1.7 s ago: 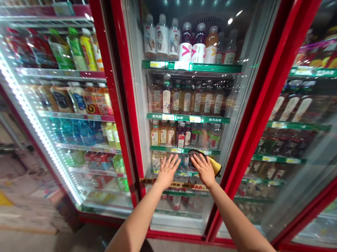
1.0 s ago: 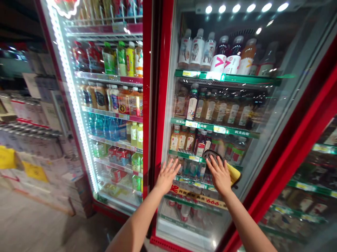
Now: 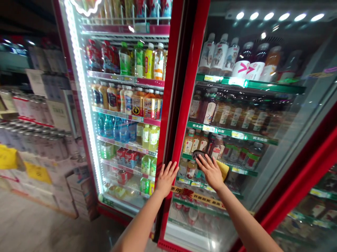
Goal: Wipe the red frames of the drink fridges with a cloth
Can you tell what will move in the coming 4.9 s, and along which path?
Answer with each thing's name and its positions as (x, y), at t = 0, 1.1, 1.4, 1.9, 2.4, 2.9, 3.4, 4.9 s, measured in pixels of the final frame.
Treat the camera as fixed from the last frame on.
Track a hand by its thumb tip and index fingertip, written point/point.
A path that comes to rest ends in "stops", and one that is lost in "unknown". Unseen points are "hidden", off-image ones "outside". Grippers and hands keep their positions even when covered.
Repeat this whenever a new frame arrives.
yellow and grey cloth: (212, 165) (194, 144) (192, 136) (191, 151) (187, 172) (199, 164) (204, 172) (248, 171)
left hand: (170, 180)/(179, 167) (172, 174)/(178, 164) (174, 167)/(180, 157) (170, 179)/(176, 166) (166, 187)/(172, 172) (175, 167)/(178, 152) (179, 165)/(183, 150) (218, 167)/(227, 154)
right hand: (204, 169)/(195, 161) (184, 149)/(175, 140) (182, 140)/(174, 133) (183, 156)/(174, 149) (179, 177)/(171, 171) (190, 164)/(183, 153) (199, 171)/(192, 161) (239, 173)/(243, 161)

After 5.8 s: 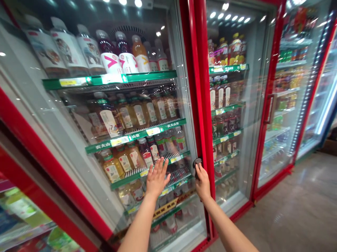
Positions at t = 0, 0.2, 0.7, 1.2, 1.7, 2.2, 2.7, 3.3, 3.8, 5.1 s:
yellow and grey cloth: (199, 170) (203, 157) (204, 145) (203, 142) (196, 152) (193, 154) (189, 146) (178, 143) (165, 151) (113, 180)
left hand: (170, 174)/(167, 161) (170, 173)/(167, 161) (169, 173)/(166, 161) (170, 173)/(166, 161) (170, 173)/(167, 161) (170, 174)/(167, 162) (170, 176)/(167, 162) (140, 196)/(136, 177) (130, 200)/(130, 181) (91, 222)/(98, 204)
right hand: (200, 178)/(197, 164) (203, 165)/(201, 153) (199, 149)/(193, 140) (198, 146)/(192, 137) (188, 154)/(192, 142) (187, 157)/(183, 147) (184, 151)/(178, 141) (170, 150)/(166, 138) (158, 159)/(146, 152) (106, 190)/(84, 193)

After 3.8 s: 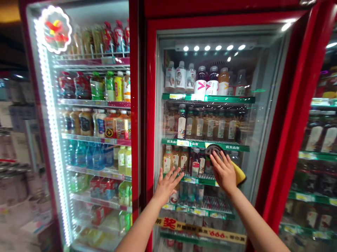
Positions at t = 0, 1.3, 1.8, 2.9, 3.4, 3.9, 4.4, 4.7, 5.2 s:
yellow and grey cloth: (225, 165) (178, 165) (162, 155) (161, 148) (170, 153) (182, 156) (204, 157) (232, 150) (245, 159)
left hand: (177, 189)/(183, 174) (152, 186)/(160, 177) (151, 189)/(159, 181) (156, 181)/(155, 167) (155, 174)/(154, 158) (161, 168)/(159, 152) (177, 163)/(174, 148) (184, 161)/(186, 148) (204, 162)/(208, 149)
right hand: (214, 168)/(208, 157) (170, 170)/(160, 164) (155, 163)/(145, 160) (153, 155)/(142, 150) (164, 155)/(153, 146) (177, 158)/(169, 147) (199, 157)/(193, 145) (220, 151)/(222, 138) (232, 158)/(233, 145)

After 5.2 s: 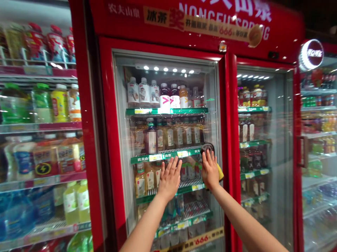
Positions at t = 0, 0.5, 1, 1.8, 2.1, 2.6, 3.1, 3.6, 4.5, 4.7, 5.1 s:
yellow and grey cloth: (211, 162) (222, 167) (223, 171) (232, 151) (233, 161) (230, 154) (224, 153) (220, 151) (215, 152) (219, 155) (217, 154)
left hand: (180, 175)/(181, 161) (193, 174)/(195, 160) stops
right hand: (202, 164)/(200, 152) (217, 164)/(215, 152) (221, 170)/(214, 157) (225, 152)/(219, 144) (225, 163)/(219, 154) (223, 156)/(219, 146) (213, 155)/(218, 144) (212, 154)/(213, 142) (209, 156)/(204, 145) (212, 156)/(207, 146) (209, 155)/(202, 147)

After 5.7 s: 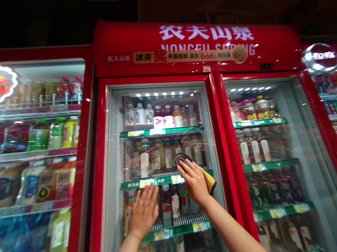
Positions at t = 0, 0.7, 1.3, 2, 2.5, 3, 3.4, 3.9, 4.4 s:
yellow and grey cloth: (195, 174) (183, 179) (172, 177) (151, 173) (130, 168) (112, 175) (111, 172) (131, 172) (149, 167)
left hand: (159, 204)/(158, 189) (160, 207)/(159, 190) (136, 217)/(140, 200) (123, 219)/(125, 201) (123, 221)/(126, 204) (121, 221)/(124, 204) (118, 222)/(123, 205) (121, 221)/(123, 204) (118, 218)/(117, 202)
right hand: (187, 179)/(176, 169) (177, 184)/(163, 175) (163, 184)/(150, 178) (143, 180)/(132, 172) (119, 179)/(107, 174) (103, 187)/(91, 185) (102, 183)/(87, 182) (127, 178)/(114, 172) (144, 173)/(132, 164)

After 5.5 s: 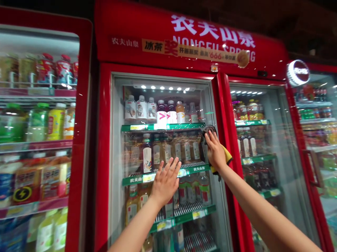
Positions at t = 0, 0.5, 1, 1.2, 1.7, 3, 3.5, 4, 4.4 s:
yellow and grey cloth: (216, 149) (221, 154) (222, 163) (226, 171) (228, 135) (220, 147) (217, 139) (213, 134) (202, 133)
left hand: (179, 179)/(182, 164) (185, 173)/(188, 159) stops
right hand: (210, 148)/(205, 135) (215, 153)/(213, 139) (215, 160)/(213, 146) (222, 166)/(217, 154) (218, 133)/(213, 124) (210, 137)/(212, 123) (207, 134)/(205, 121) (202, 130)/(199, 117) (196, 136)/(187, 130)

